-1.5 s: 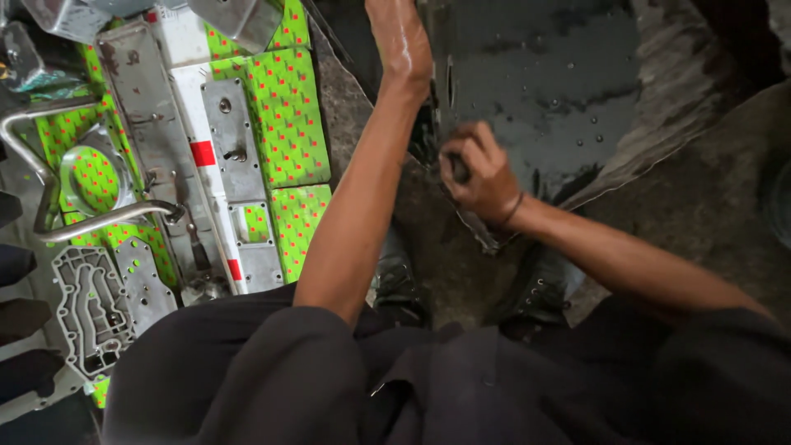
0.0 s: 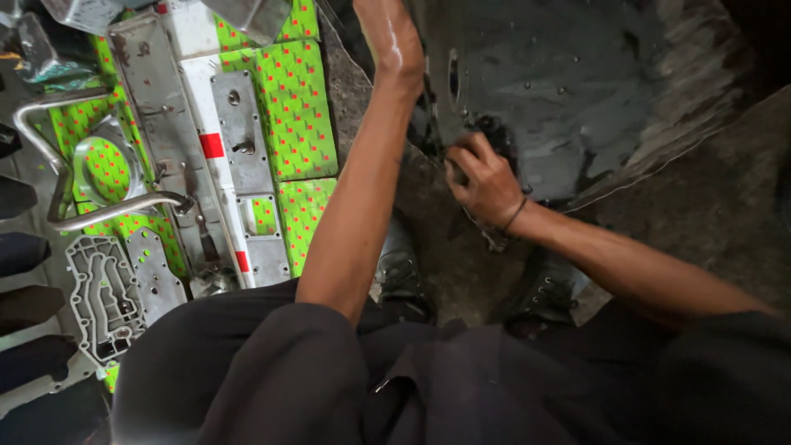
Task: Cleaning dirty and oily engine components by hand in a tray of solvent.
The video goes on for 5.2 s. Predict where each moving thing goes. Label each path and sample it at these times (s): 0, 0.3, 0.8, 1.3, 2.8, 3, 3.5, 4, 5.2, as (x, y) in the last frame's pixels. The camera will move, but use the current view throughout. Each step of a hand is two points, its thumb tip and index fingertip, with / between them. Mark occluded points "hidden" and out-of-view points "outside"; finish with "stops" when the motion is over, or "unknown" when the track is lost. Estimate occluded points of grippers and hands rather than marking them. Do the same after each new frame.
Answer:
left hand: outside/(394, 9) outside/(389, 9) outside/(392, 7) outside/(394, 0) outside/(399, 9) outside/(397, 4) outside/(380, 14) outside/(376, 19) outside
right hand: (449, 168)/(450, 156) (458, 161)/(463, 152) (454, 155)/(460, 144) (463, 161)/(471, 155) (451, 157)/(466, 150) (453, 161)/(466, 147) (453, 139)/(466, 125) (457, 143)/(468, 133) (518, 96)/(516, 69)

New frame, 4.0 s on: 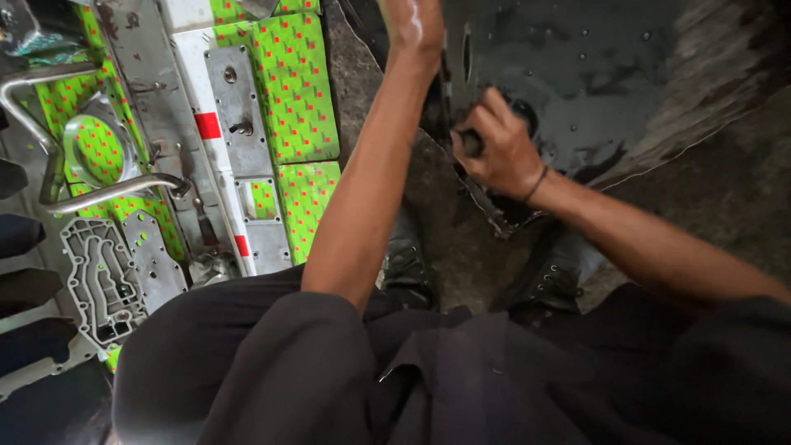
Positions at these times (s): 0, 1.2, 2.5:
left hand: outside/(372, 4) outside outside
right hand: (457, 137)/(468, 126) (522, 87)/(520, 58) (497, 119)/(485, 83)

